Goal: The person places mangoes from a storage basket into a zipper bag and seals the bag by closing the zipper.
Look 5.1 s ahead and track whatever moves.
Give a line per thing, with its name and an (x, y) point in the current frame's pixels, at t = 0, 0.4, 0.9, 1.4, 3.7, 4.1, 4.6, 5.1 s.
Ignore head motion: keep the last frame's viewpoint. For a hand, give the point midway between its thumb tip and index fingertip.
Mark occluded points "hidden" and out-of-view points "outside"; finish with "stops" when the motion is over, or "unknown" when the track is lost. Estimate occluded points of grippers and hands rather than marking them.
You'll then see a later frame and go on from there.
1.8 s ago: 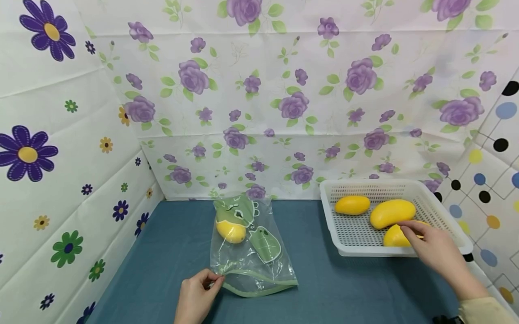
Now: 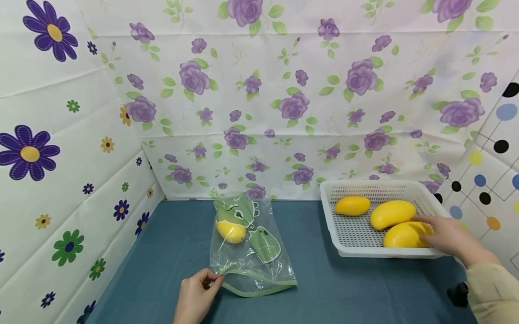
large yellow mango: (406, 236) (406, 236) (403, 235) (400, 234) (400, 235) (402, 232) (409, 224) (407, 223)

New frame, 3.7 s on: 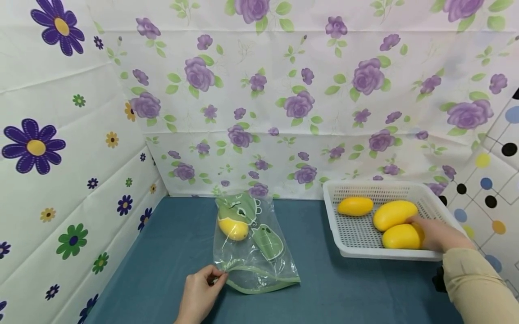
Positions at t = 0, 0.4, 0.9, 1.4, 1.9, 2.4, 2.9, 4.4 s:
large yellow mango: (404, 237) (406, 233) (414, 226) (413, 225) (405, 216) (401, 213) (398, 213) (350, 231)
right hand: (406, 232) (406, 230) (412, 226) (410, 224) (404, 217) (399, 211) (398, 211) (351, 232)

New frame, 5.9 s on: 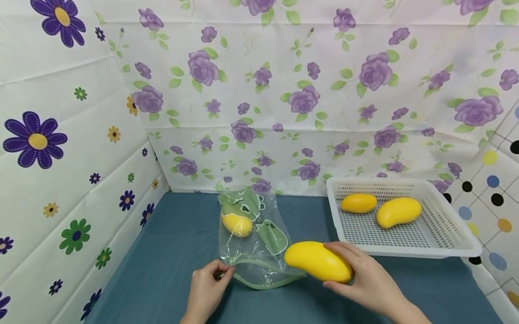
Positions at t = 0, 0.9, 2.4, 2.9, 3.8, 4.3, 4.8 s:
large yellow mango: (319, 261) (300, 285) (280, 284) (275, 275) (270, 267) (270, 249) (269, 234)
right hand: (318, 261) (299, 281) (279, 291) (277, 285) (266, 284) (263, 268) (259, 254)

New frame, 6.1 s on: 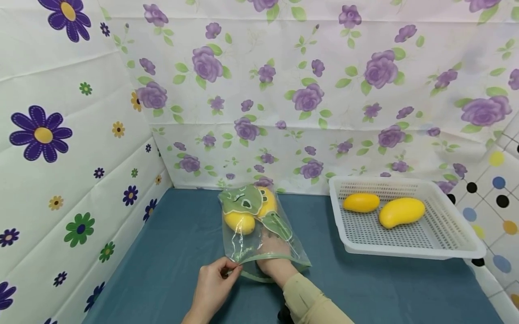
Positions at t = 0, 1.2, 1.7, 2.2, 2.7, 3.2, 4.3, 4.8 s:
right hand: (258, 233) (254, 254) (262, 270) (276, 267) (279, 272) (293, 259) (339, 223) (354, 212)

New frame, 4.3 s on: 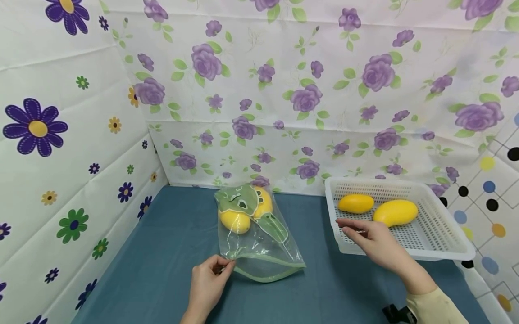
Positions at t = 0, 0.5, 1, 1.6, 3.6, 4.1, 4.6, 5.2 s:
small orange-yellow mango: (356, 203) (356, 203) (356, 203) (355, 205) hidden hidden (354, 219) (352, 217)
right hand: (334, 223) (349, 213) (359, 205) (357, 203) unknown

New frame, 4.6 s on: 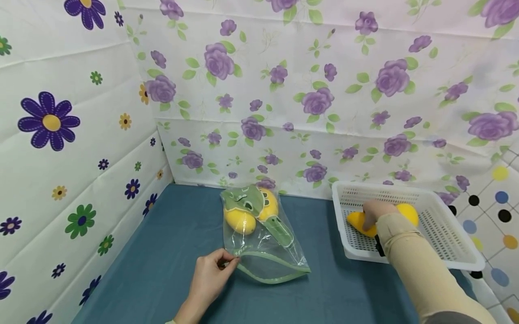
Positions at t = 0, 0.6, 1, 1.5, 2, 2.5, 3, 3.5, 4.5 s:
small orange-yellow mango: (362, 224) (361, 222) (364, 218) (368, 214) (375, 217) (378, 221) (372, 226) (358, 235) (324, 250)
curved yellow mango: (407, 215) (407, 215) (409, 214) (405, 229) (410, 219) stops
right hand: (360, 223) (357, 222) (357, 217) (361, 213) (367, 218) (371, 220) (363, 226) (350, 236) (319, 249)

